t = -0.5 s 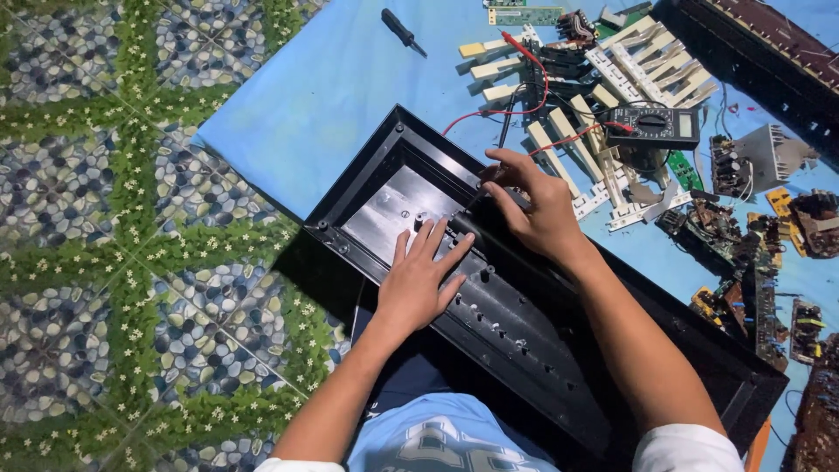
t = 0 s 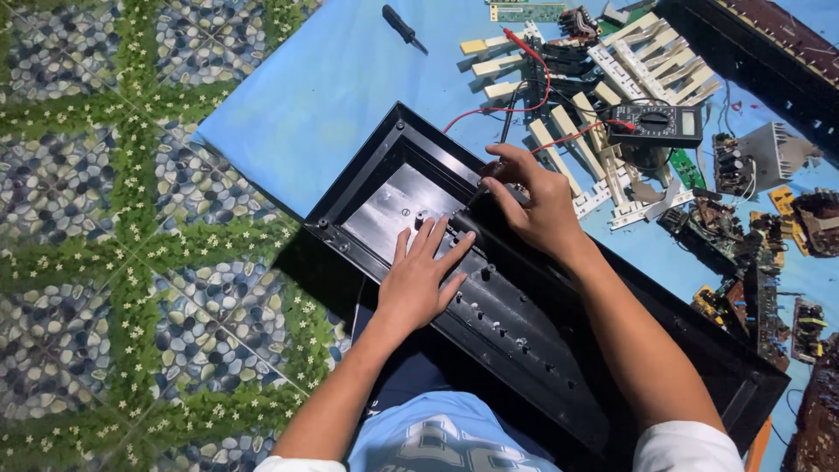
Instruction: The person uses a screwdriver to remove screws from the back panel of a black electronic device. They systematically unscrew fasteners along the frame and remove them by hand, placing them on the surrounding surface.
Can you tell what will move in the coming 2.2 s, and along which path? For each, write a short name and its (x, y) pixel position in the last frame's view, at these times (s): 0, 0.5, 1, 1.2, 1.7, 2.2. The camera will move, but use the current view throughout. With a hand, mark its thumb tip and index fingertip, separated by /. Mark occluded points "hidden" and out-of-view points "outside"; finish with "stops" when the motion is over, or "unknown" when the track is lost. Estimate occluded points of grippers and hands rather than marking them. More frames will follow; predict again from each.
right hand: (487, 180)/(489, 144) (485, 171)/(498, 149) (480, 175)/(498, 154) (478, 179)/(487, 149) (474, 189)/(481, 171) (474, 197)/(478, 178)

